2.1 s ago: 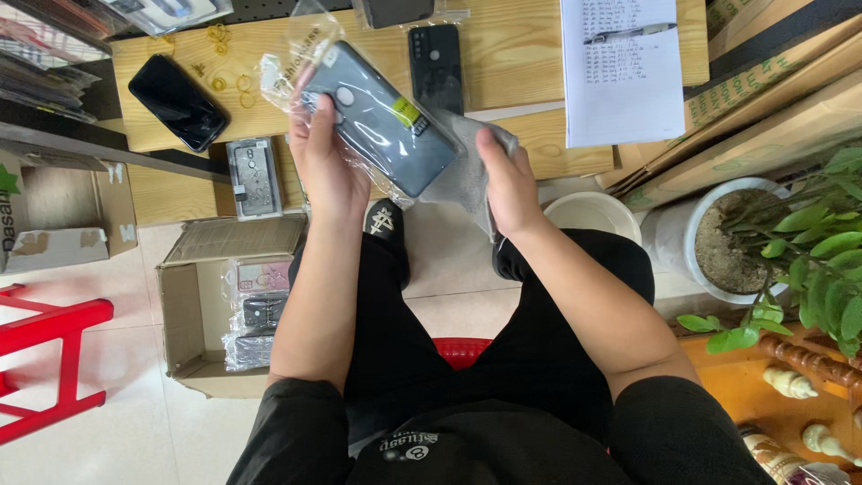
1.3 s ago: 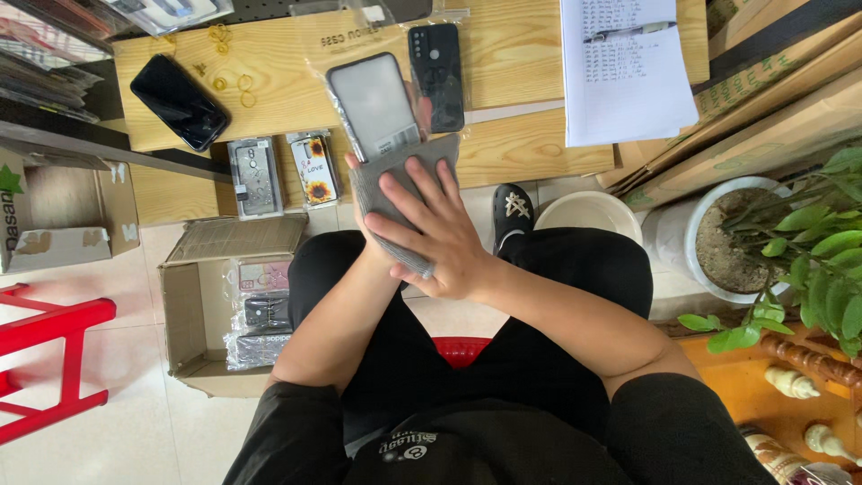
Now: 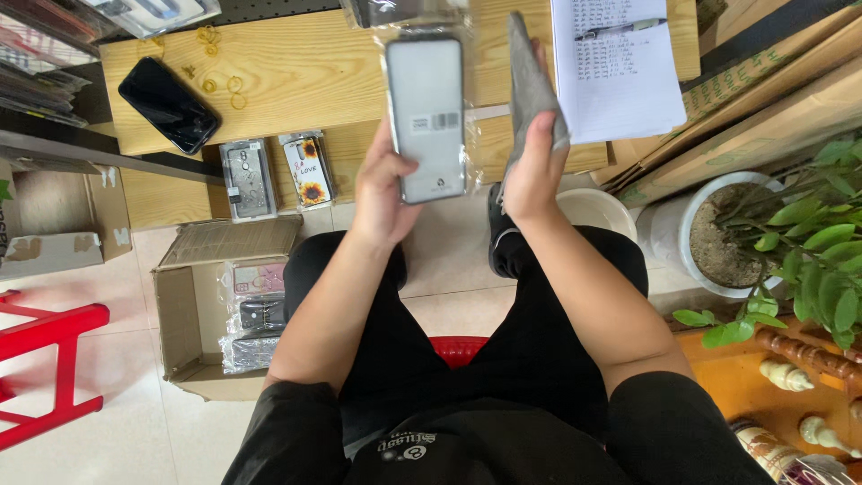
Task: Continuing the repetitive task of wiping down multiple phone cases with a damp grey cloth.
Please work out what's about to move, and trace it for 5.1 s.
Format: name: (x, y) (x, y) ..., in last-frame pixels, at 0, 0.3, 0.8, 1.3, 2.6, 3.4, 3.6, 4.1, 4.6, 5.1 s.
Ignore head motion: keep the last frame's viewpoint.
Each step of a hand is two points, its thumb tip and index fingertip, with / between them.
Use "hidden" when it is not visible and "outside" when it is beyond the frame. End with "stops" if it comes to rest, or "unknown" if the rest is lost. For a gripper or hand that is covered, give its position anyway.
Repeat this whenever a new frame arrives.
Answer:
grey cloth: (532, 92) (425, 179) (473, 118) (523, 91) (521, 91) (430, 176) (454, 150) (481, 138) (453, 134) (449, 134)
dark green phone case in plastic bag: (427, 119) (360, 90) (444, 129) (438, 118) (490, 156) (427, 101) (462, 99) (457, 203) (431, 181) (421, 165)
left hand: (414, 177)/(416, 100) (371, 147)/(339, 84) (436, 181)/(440, 112) (421, 173)/(433, 103) (479, 189)/(494, 144) (376, 123)/(418, 135) (410, 148)/(453, 128) (465, 203)/(456, 115) (435, 156)/(437, 140) (434, 149)/(437, 118)
right hand: (547, 123)/(537, 63) (422, 224)/(418, 159) (460, 161)/(470, 95) (567, 99)/(569, 81) (533, 113)/(534, 40) (389, 253)/(382, 185) (412, 225)/(411, 150) (477, 231)/(452, 135) (467, 181)/(436, 138) (470, 189)/(450, 132)

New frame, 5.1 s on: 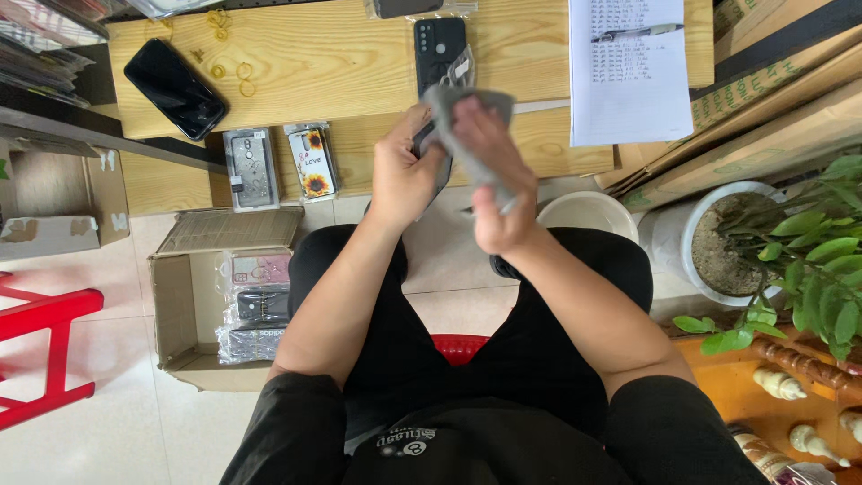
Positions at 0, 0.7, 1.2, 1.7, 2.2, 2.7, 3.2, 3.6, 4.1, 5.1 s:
grey cloth: (467, 132) (487, 134) (458, 134) (477, 130) (515, 122) (466, 126) (466, 133) (472, 121) (497, 110) (504, 102)
dark green phone case in plastic bag: (434, 162) (454, 174) (450, 230) (455, 214) (461, 199) (457, 223) (444, 239) (451, 217) (452, 194) (472, 209)
left hand: (448, 146)/(452, 115) (462, 163)/(465, 125) (466, 175)/(473, 167) (472, 182)/(478, 155) (466, 178)/(472, 113) (468, 179)/(467, 148) (473, 188)/(486, 156) (451, 195)/(460, 149) (439, 189)/(446, 97) (457, 213)/(500, 134)
right hand: (487, 189)/(468, 129) (492, 134)/(486, 107) (445, 202)/(414, 152) (446, 185)/(424, 148) (538, 101)/(512, 97) (453, 182)/(431, 128) (439, 199)/(418, 142) (464, 172)/(440, 127) (511, 116)/(507, 152) (530, 97)/(526, 102)

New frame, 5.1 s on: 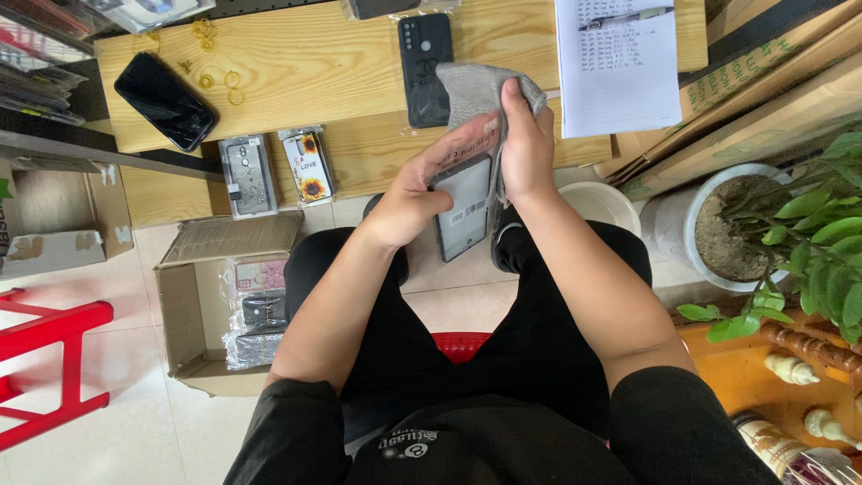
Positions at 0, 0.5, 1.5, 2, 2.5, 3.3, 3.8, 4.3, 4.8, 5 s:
grey cloth: (490, 97) (474, 108) (486, 140) (416, 160) (479, 102) (410, 163) (471, 98) (522, 88) (542, 90) (520, 118)
dark green phone case in plastic bag: (462, 206) (451, 204) (393, 104) (355, 95) (435, 127) (399, 92) (456, 139) (506, 180) (462, 135) (413, 108)
left hand: (447, 212)/(485, 130) (439, 204)/(455, 105) (392, 118)/(397, 103) (354, 103)/(366, 98) (436, 142)/(446, 126) (362, 116)/(420, 109) (457, 161)/(485, 146) (500, 190)/(513, 152) (455, 155)/(452, 128) (417, 135)/(400, 111)
right hand: (515, 91)/(514, 96) (481, 132)/(465, 87) (473, 108)/(480, 107) (414, 194)/(408, 138) (473, 142)/(478, 75) (391, 238)/(372, 178) (445, 167)/(443, 102) (540, 111)/(508, 60) (597, 109)/(565, 62) (561, 133)/(532, 82)

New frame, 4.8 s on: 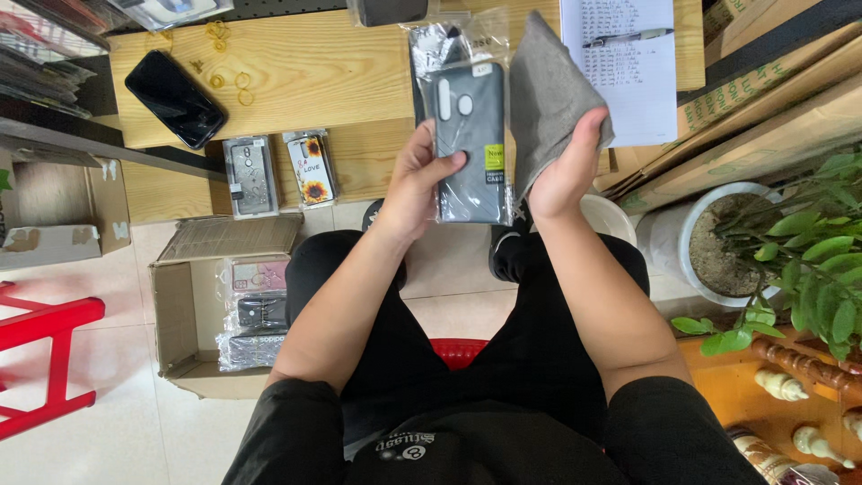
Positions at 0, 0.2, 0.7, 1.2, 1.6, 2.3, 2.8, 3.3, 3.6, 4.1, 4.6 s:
grey cloth: (550, 101) (528, 127) (485, 130) (485, 136) (467, 134) (520, 113) (579, 86) (546, 86) (525, 102) (519, 103) (467, 124)
dark green phone case in plastic bag: (470, 141) (424, 114) (400, 104) (392, 109) (369, 100) (471, 183) (449, 96) (440, 75) (430, 66) stops
left hand: (463, 161)/(460, 135) (426, 140)/(410, 117) (421, 136)/(410, 122) (419, 135)/(406, 131) (360, 117)/(362, 134) (454, 180)/(471, 155) (427, 102)/(432, 95) (422, 83)/(406, 62) (452, 123)/(414, 52) (425, 143)/(445, 90) (444, 97)/(435, 103)
right hand: (603, 121)/(571, 75) (567, 143)/(540, 93) (487, 166)/(483, 103) (496, 155)/(485, 98) (477, 188)/(463, 132) (532, 137)/(514, 71) (644, 65)/(603, 52) (617, 55)/(585, 49) (561, 75)/(553, 74) (544, 74)/(538, 76) (496, 104)/(488, 106)

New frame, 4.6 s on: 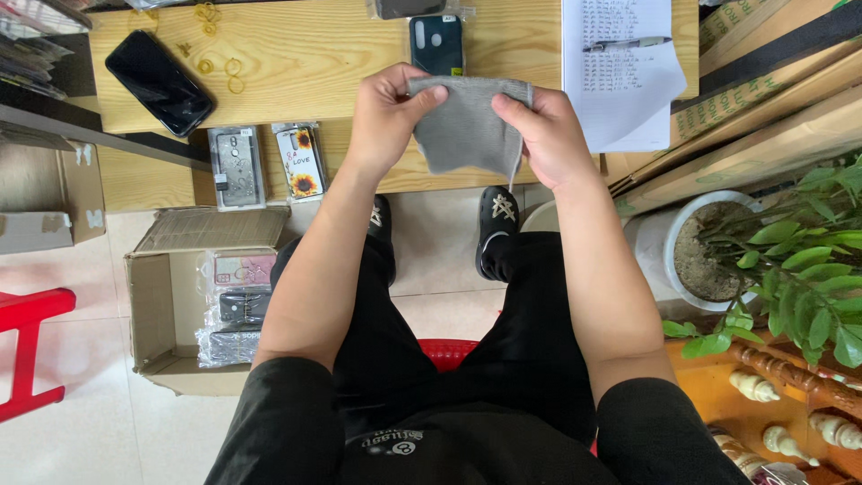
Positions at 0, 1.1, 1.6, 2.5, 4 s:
grey cloth: (467, 124) (444, 114) (442, 126) (426, 141) (509, 207)
sunflower phone case in plastic bag: (300, 162) (300, 162) (300, 162) (300, 162) (264, 146)
left hand: (445, 95)/(435, 101) (423, 110)/(421, 78) (436, 115)/(406, 119) (411, 110)/(382, 86) (298, 183)/(250, 152)
right hand: (497, 106)/(489, 107) (476, 126)/(484, 109) (488, 136)/(492, 131) (464, 138)/(432, 116) (562, 180)/(541, 171)

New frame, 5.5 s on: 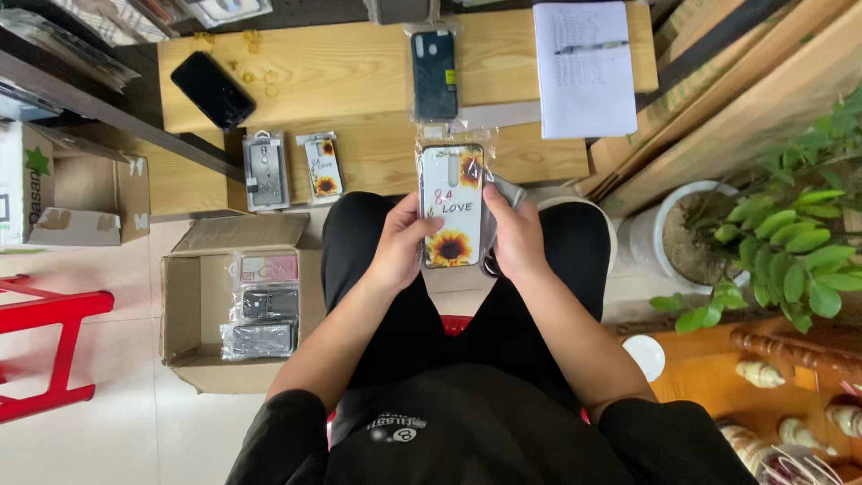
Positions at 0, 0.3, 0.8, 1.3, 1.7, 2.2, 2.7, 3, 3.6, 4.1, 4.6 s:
grey cloth: (512, 216) (515, 130) (466, 181) (443, 230) (519, 201) (447, 196) (430, 236) (505, 220) (479, 189) (469, 244) (450, 177)
sunflower phone case in plastic bag: (451, 206) (447, 175) (436, 249) (421, 155) (435, 188) (446, 149) (396, 153) (416, 175) (439, 207) (403, 169) (444, 271)
left hand: (446, 221)/(445, 192) (442, 206)/(441, 161) (424, 199)/(448, 175) (392, 158)/(401, 122) (415, 183)/(423, 145) (387, 186)/(437, 159) (349, 145)/(395, 123) (397, 176)/(392, 144) (440, 211)/(441, 174) (380, 167)/(378, 140) (443, 228)/(456, 206)
right hand: (482, 182)/(481, 175) (490, 186)/(500, 148) (426, 244)/(421, 192) (431, 283)/(411, 247) (551, 227)/(520, 177) (416, 266)/(406, 216) (446, 287)/(417, 253) (541, 216)/(516, 204) (491, 224)/(479, 165) (487, 218)/(466, 233) (428, 254)/(415, 194)

